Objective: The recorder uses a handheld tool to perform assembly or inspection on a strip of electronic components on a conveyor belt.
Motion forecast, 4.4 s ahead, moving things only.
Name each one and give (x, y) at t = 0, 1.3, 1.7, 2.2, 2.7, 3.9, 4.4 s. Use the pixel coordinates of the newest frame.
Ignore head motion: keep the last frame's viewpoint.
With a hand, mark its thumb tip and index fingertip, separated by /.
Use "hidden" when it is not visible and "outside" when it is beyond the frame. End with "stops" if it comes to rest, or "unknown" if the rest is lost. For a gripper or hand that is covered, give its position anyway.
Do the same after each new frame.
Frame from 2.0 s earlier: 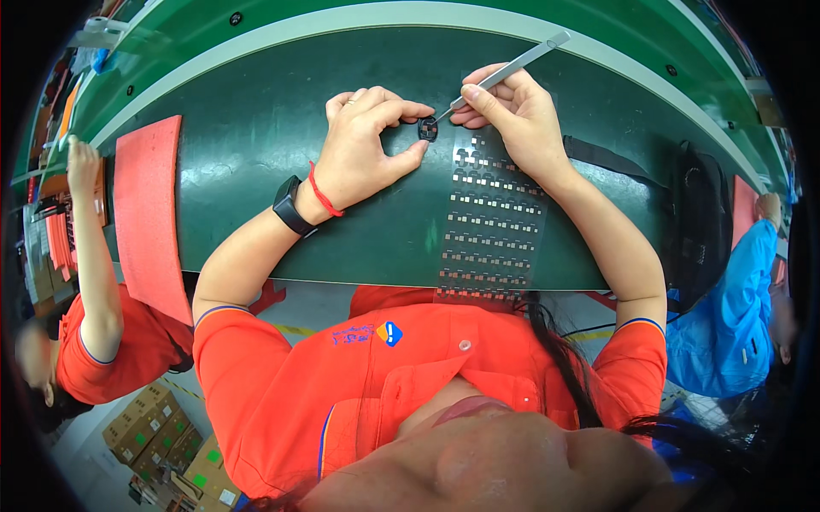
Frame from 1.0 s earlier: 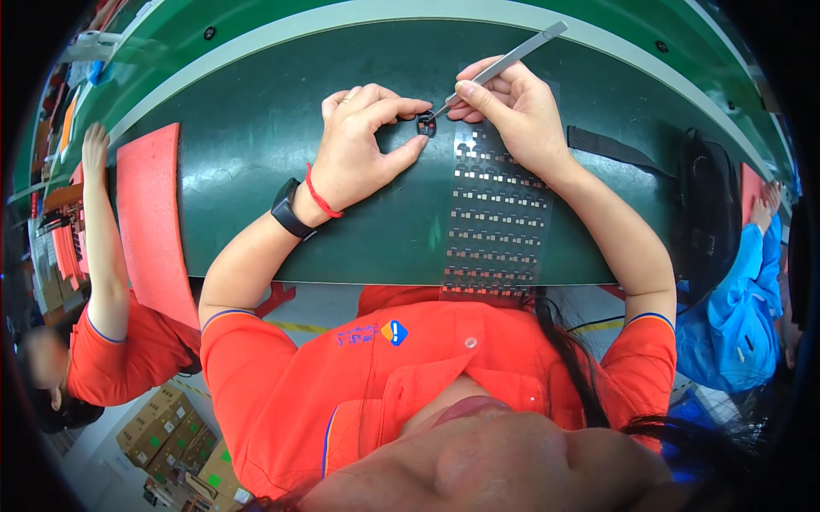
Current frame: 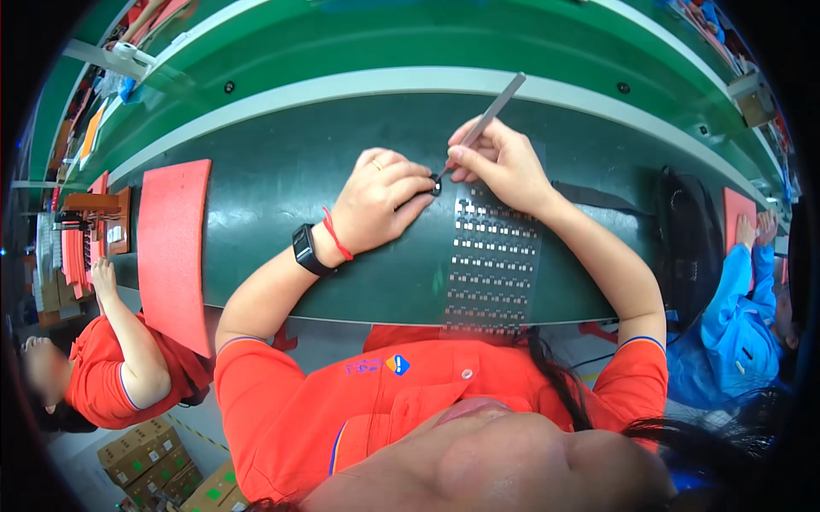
metal tweezers: (484, 122) (540, 143) (539, 142) (541, 145) (537, 145) (533, 155) (549, 141)
small black plastic housing: (434, 186) (335, 48) stops
small black plastic housing: (623, 87) (623, 87) (623, 87) (623, 87) (623, 87) (544, 60) (514, 82)
left hand: (425, 198)/(430, 186) (738, 71)/(674, 305) (788, 294)/(684, 408) (771, 351)/(684, 433) (754, 388)/(684, 449) (557, 70)/(546, 50) (467, 116)/(470, 98)
right hand: (455, 152)/(454, 142) (514, 158)/(513, 145) (514, 153)/(512, 143) (517, 159)/(515, 148) (514, 160)/(511, 149) (500, 177)/(501, 171) (517, 156)/(515, 146)

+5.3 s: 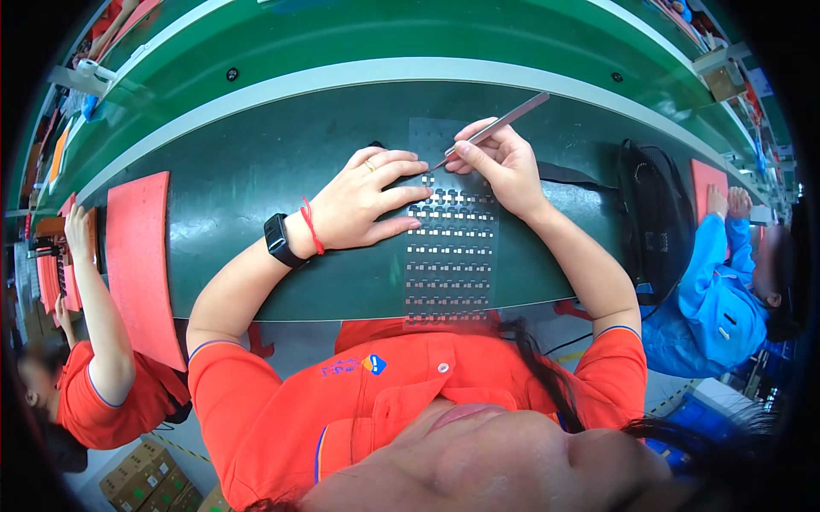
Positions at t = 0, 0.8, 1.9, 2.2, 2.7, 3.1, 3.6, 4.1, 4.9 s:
metal tweezers: (491, 129) (492, 129) (497, 118) (471, 103) (449, 101) stops
tiny flex circuit piece: (428, 178) (428, 178) (430, 162) (405, 151) (385, 152) (383, 157) stops
left hand: (412, 219)/(430, 191) (413, 219)/(432, 190) (380, 172)/(371, 133) (379, 169)/(371, 139) (378, 175)/(379, 145) stops
right hand: (463, 145)/(460, 134) (468, 143)/(463, 133) (479, 123)/(470, 117) (451, 108)/(444, 104) (428, 105)/(423, 104) (421, 115)/(417, 110) (416, 118)/(413, 111) (415, 119)/(412, 112) (412, 124)/(410, 114)

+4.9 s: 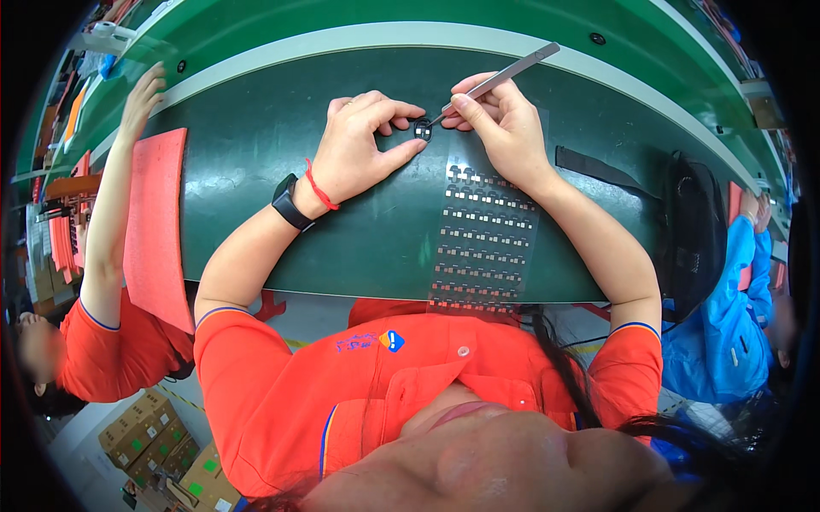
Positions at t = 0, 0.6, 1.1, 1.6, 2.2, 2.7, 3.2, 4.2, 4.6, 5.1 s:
metal tweezers: (496, 81) (479, 81) (534, 79) (528, 98) (521, 107) (523, 113) (514, 112) (511, 117) (510, 113) (530, 99)
small black plastic housing: (422, 129) (428, 126) (399, 40) (285, 24) stops
small black plastic housing: (597, 38) (597, 38) (597, 38) (597, 38) (597, 38) (597, 38) (597, 38) (509, 13) (486, 9) (424, 85)
left hand: (416, 145)/(420, 119) (412, 142)/(417, 130) (390, 49)/(390, 41) (486, 75)/(487, 76) (486, 107)/(480, 108) (493, 124)/(487, 122) (497, 117)/(497, 118) (521, 33)/(513, 14) (496, 17)/(481, 4) (435, 92)/(439, 73)
right hand: (459, 97)/(457, 86) (445, 107)/(448, 92) (496, 91)/(492, 85) (501, 108)/(497, 102) (501, 117)/(487, 110) (497, 126)/(491, 119) (499, 119)/(490, 115) (488, 138)/(483, 130) (482, 140)/(477, 132) (503, 110)/(499, 98)

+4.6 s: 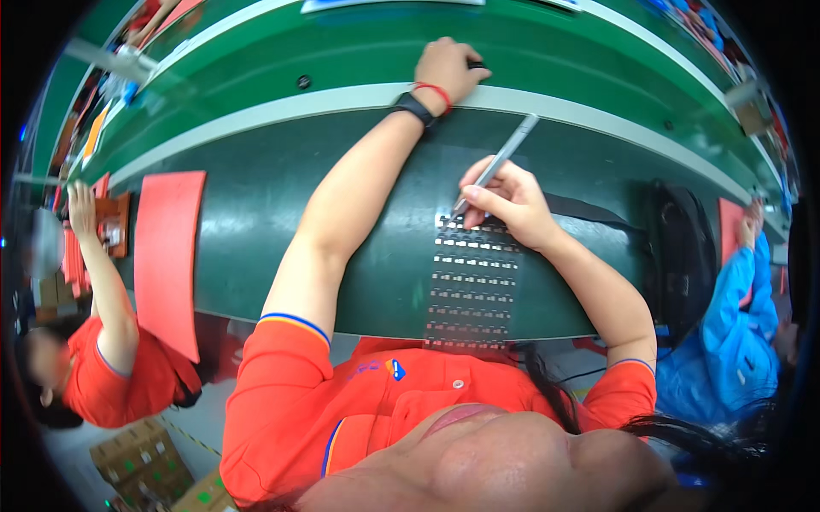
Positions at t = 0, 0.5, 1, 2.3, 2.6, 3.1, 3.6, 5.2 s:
metal tweezers: (495, 165) (511, 151) (563, 171) (573, 171) (573, 173) (583, 164) (489, 130) hidden
small black plastic housing: (475, 64) (416, 142) hidden (409, 184) (409, 184) (413, 185) stops
tiny flex circuit piece: hidden hidden hidden (509, 213) (512, 214) (525, 192) (430, 181) hidden
left hand: (486, 71)/(472, 58) (428, 149)/(432, 130) (461, 250)/(489, 212) (485, 265)/(510, 227) (484, 262)/(512, 227) (463, 232)/(480, 190) (418, 200)/(424, 166) (413, 204)/(416, 180)
right hand: (470, 192)/(466, 184) (486, 164)/(484, 152) (535, 185)/(532, 175) (547, 186)/(544, 176) (544, 189)/(541, 180) (570, 164)/(562, 157) (467, 138)/(464, 132) unknown

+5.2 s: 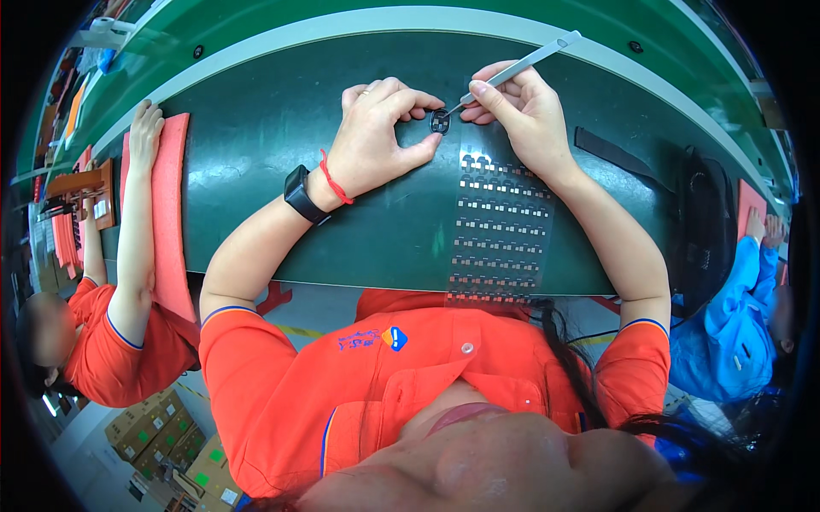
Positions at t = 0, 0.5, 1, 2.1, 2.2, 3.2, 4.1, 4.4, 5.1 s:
metal tweezers: hidden (513, 70) (511, 73) (498, 61) (503, 58) (571, 93) (553, 101) (539, 106) (542, 108)
small black plastic housing: (439, 122) (439, 121) (437, 122) (468, 129) (469, 129) (266, 13) stops
small black plastic housing: (635, 46) (635, 46) (635, 46) (635, 46) (635, 46) (635, 46) (431, 112) (428, 105) (428, 105)
left hand: (433, 138)/(438, 111) (432, 136)/(437, 110) (431, 138)/(435, 111) (433, 136)/(438, 124) (433, 135)/(438, 124) (560, 16)/outside (434, 134)/(450, 115) (443, 197)/(465, 172) (443, 193)/(468, 174)

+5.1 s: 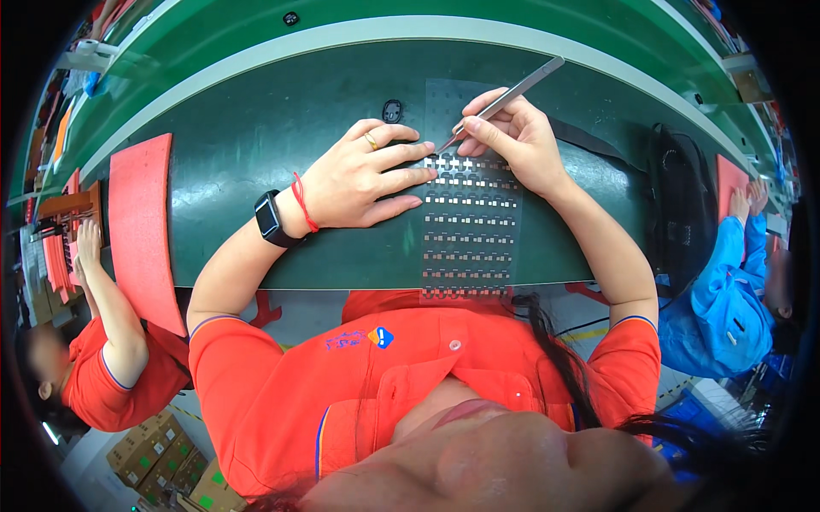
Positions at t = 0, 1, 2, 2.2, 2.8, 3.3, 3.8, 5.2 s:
metal tweezers: (501, 102) (473, 61) stops
tiny flex circuit piece: (430, 160) (409, 114) (396, 116) stops
left hand: (412, 193)/(434, 172) (381, 127)/(394, 93) (386, 131)/(397, 106) stops
right hand: (472, 122)/(468, 112) (448, 67)/(444, 65) (433, 77)/(432, 71) stops

